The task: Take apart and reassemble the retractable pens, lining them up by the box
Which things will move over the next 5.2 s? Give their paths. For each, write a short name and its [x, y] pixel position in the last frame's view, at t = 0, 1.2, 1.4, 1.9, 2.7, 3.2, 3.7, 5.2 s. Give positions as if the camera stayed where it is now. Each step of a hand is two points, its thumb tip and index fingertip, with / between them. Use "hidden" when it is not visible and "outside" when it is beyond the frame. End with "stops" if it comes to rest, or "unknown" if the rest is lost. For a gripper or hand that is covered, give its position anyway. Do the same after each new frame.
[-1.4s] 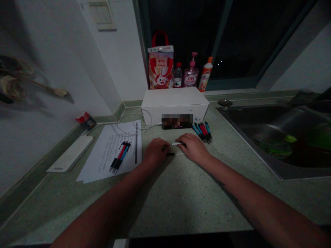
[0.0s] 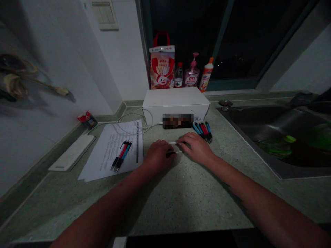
black pen grip section: [170, 154] [166, 149] [166, 151] [165, 149] [172, 148] [176, 144] [177, 144] [179, 156]
left hand: [173, 154]/[173, 152] [167, 150]/[170, 148] [169, 151]/[170, 151] [166, 149]/[167, 150] [174, 151]/[175, 146] [168, 145]/[171, 144] [169, 145]/[172, 145] [161, 147]/[166, 146]
right hand: [180, 144]/[178, 144] [183, 147]/[182, 147] [181, 147]/[181, 149] [187, 147]/[185, 148] [178, 149]/[177, 149] [181, 144]/[180, 146] [178, 147]/[177, 143] [178, 159]/[174, 155]

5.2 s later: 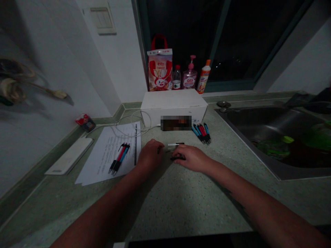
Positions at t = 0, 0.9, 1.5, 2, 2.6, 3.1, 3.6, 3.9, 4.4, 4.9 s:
black pen grip section: [177, 158] [177, 149] [177, 147] stops
left hand: [159, 149]/[164, 148] [169, 150]/[171, 149] [170, 149]/[171, 148] [171, 148]/[170, 147] [171, 149]/[170, 148] [170, 147]/[169, 146] [170, 147]/[169, 146] [170, 147]/[169, 146] [171, 148]/[169, 148] [171, 148]/[171, 149]
right hand: [176, 161]/[172, 157] [176, 153]/[176, 150] [176, 151]/[176, 149] [176, 146]/[175, 147] [176, 145]/[175, 150] [174, 148]/[174, 146] [174, 147]/[175, 147] [175, 147]/[176, 145] [176, 146]/[177, 150] [176, 148]/[176, 146]

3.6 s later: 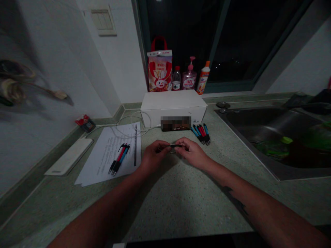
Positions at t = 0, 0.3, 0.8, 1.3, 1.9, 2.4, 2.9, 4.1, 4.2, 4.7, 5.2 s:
black pen grip section: [176, 146] [176, 146] [174, 146] [176, 147] [181, 162] stops
left hand: [170, 148]/[169, 147] [170, 148]/[169, 147] [171, 148]/[169, 149] [171, 149]/[171, 149] [173, 163]/[175, 163] [165, 153]/[167, 153] [167, 153]/[168, 155] [168, 153]/[170, 155] [169, 153]/[171, 155] [164, 148]/[165, 150] [164, 146]/[166, 147]
right hand: [174, 148]/[175, 148] [175, 147]/[176, 146] [176, 146]/[177, 151] [175, 148]/[176, 147] [179, 151]/[179, 151] [182, 151]/[181, 153] [181, 151]/[180, 153] [178, 152]/[178, 153] [178, 152]/[177, 153] [179, 146]/[177, 146] [179, 146]/[177, 146]

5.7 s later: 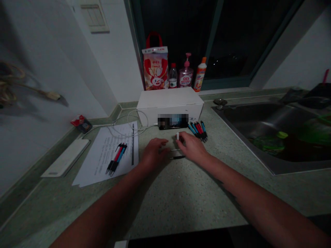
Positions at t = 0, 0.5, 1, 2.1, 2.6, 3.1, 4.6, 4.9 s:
white retractable pen barrel: [178, 137] [182, 132] [180, 135] [178, 134] [177, 136] [176, 138] [175, 146] [175, 147]
black pen grip section: [178, 158] [178, 158] [178, 158] [178, 158] [176, 154] [160, 143] [164, 147] [163, 147]
thin pen ink refill: [175, 150] [176, 146] [172, 139] [172, 135] [170, 137] [169, 139] hidden hidden
left hand: [167, 149]/[167, 142] [163, 147]/[166, 149] [160, 143]/[166, 142] [168, 148]/[169, 137] [173, 156]/[180, 152] [160, 144]/[165, 140] [164, 147]/[168, 146] [165, 149]/[168, 147]
right hand: [177, 141]/[176, 139] [184, 136]/[181, 131] [182, 137]/[178, 134] [184, 139]/[175, 132] [185, 140]/[176, 136] [184, 141]/[175, 138] [173, 148]/[170, 146] [172, 148]/[170, 148]

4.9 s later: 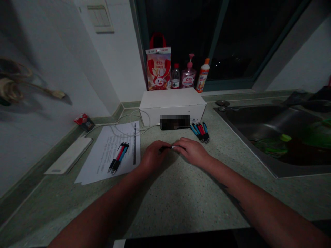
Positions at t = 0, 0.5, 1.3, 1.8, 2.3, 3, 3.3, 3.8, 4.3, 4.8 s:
white retractable pen barrel: [177, 147] [177, 147] [177, 145] [177, 145] [177, 144] [177, 144] [178, 144] [177, 144] [179, 142] [178, 140]
black pen grip section: [165, 147] [165, 148] [167, 145] [169, 146] [169, 144] [168, 144] [168, 145] [167, 144] [167, 143] [174, 152]
left hand: [167, 149]/[170, 147] [167, 148]/[170, 148] [166, 145]/[167, 145] [165, 144]/[166, 146] [165, 144]/[166, 145] [167, 147]/[166, 146] [166, 147]/[167, 146] [165, 145]/[166, 144] [164, 145]/[165, 144] [174, 159]/[173, 158]
right hand: [174, 148]/[172, 148] [174, 148]/[171, 149] [175, 145]/[173, 147] [175, 146]/[174, 146] [175, 145]/[174, 145] [175, 146]/[174, 146] [175, 145]/[174, 145] [175, 146]/[173, 145] [177, 143]/[176, 142] [178, 138]/[182, 131]

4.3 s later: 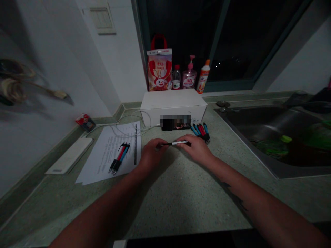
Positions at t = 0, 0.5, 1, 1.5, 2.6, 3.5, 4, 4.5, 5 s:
white retractable pen barrel: [179, 143] [179, 141] [179, 137] [209, 120] [200, 133] [203, 130] [207, 133] [205, 130] [200, 130]
black pen grip section: [168, 144] [175, 152] [175, 150] hidden [206, 149] [202, 148] [203, 151] [202, 151] [206, 149]
left hand: [165, 146]/[166, 145] [175, 159]/[174, 159] [173, 158]/[174, 157] [171, 155]/[175, 149] [171, 156]/[175, 151] stops
right hand: [178, 143]/[177, 142] [179, 138]/[183, 132] [176, 142]/[176, 132] [210, 123]/[208, 118] [197, 126]/[195, 118] [203, 118]/[200, 133] [206, 123]/[211, 135] [206, 125]/[200, 127] [199, 126]/[196, 117]

